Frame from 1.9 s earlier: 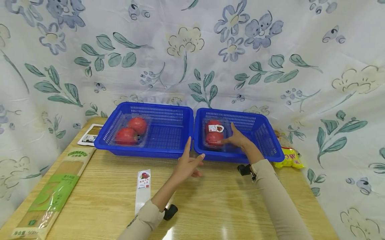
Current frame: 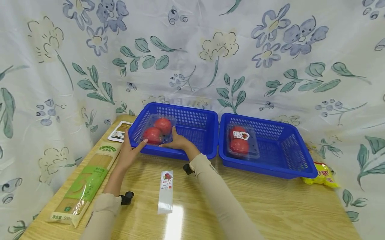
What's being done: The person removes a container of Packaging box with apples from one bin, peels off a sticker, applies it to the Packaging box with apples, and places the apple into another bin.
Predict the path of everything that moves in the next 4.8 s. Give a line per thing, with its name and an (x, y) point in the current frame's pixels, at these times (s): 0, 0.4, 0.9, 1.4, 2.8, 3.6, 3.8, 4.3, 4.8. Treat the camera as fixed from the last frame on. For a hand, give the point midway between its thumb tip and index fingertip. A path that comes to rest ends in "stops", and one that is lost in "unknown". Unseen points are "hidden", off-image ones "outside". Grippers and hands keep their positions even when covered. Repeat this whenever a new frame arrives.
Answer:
clear plastic box of two apples: (158, 131) (157, 130) (157, 129) (157, 128) (181, 126) (191, 156) (192, 160) (195, 160) (190, 148)
left hand: (130, 133) (131, 134) (131, 135) (131, 134) (122, 130) (167, 145) (171, 153) (173, 153) (169, 146)
right hand: (164, 135) (162, 134) (161, 131) (160, 129) (192, 122) (205, 145) (206, 148) (211, 145) (211, 133)

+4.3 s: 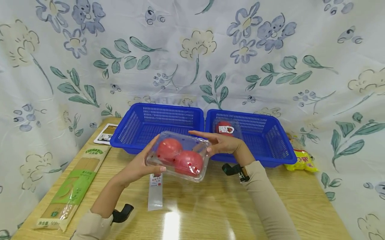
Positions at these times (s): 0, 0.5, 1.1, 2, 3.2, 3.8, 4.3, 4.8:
clear plastic box of two apples: (179, 155) (175, 144) (179, 148) (181, 164) (189, 172) (192, 172) stops
left hand: (158, 151) (153, 144) (159, 148) (161, 164) (170, 172) (172, 172) (174, 173) (161, 173)
right hand: (194, 140) (194, 129) (193, 146) (196, 164) (201, 171) (203, 171) (204, 172) (207, 172)

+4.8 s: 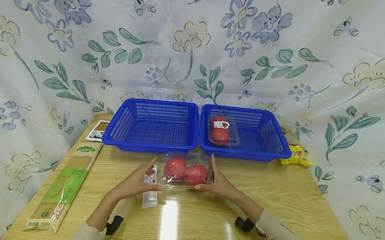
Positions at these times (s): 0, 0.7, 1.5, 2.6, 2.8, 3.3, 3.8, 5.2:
white fruit sticker: (150, 174) (150, 174) (153, 167) (186, 170) (187, 168) (186, 170) (185, 167) (190, 162)
white sticker backing strip: (150, 194) (150, 194) (145, 181) (177, 195) (181, 190) (184, 190) (179, 193) (147, 180)
left hand: (155, 171) (146, 172) (147, 161) (173, 170) (174, 180) (177, 186) (175, 183) (135, 172)
right hand: (201, 168) (204, 167) (205, 164) (171, 184) (174, 181) (175, 179) (177, 174) (186, 167)

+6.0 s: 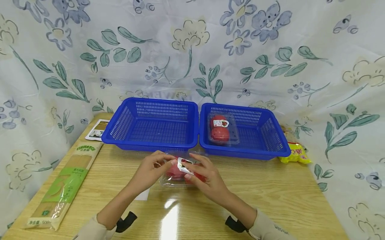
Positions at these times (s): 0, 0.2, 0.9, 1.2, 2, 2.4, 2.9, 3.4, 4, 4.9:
left hand: (171, 162) (177, 163) (178, 155) (181, 153) (182, 155) (182, 157) (180, 155) (182, 163) (181, 163) (178, 166)
right hand: (180, 170) (180, 172) (188, 167) (185, 170) (185, 170) (186, 170) (187, 170) (183, 164) (185, 165) (188, 175)

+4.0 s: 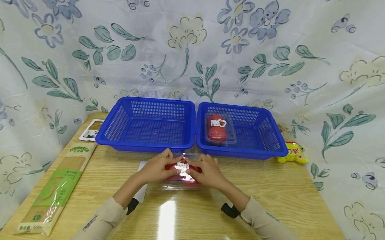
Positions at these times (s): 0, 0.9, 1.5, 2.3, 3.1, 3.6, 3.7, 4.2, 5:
clear plastic box of two apples: (182, 171) (182, 171) (183, 172) (181, 178) (178, 182) (179, 191) (179, 191) (190, 189) (243, 124)
white fruit sticker: (182, 165) (182, 166) (183, 165) (181, 171) (178, 174) (179, 182) (179, 182) (193, 180) (246, 117)
left hand: (178, 165) (175, 167) (162, 165) (158, 169) (159, 173) (160, 178) (160, 179) (164, 169) (197, 138)
right hand: (182, 166) (185, 176) (194, 159) (197, 178) (189, 181) (187, 188) (188, 189) (203, 187) (251, 127)

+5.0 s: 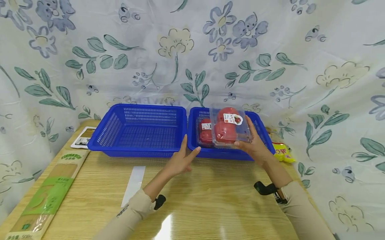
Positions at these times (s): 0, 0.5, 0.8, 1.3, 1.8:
clear plastic box of two apples: (230, 126) (237, 124) (240, 126) (241, 128) (240, 132)
white fruit sticker: (233, 119) (239, 118) (242, 119) (242, 121) (240, 124)
right hand: (238, 128) (244, 125) (246, 126) stops

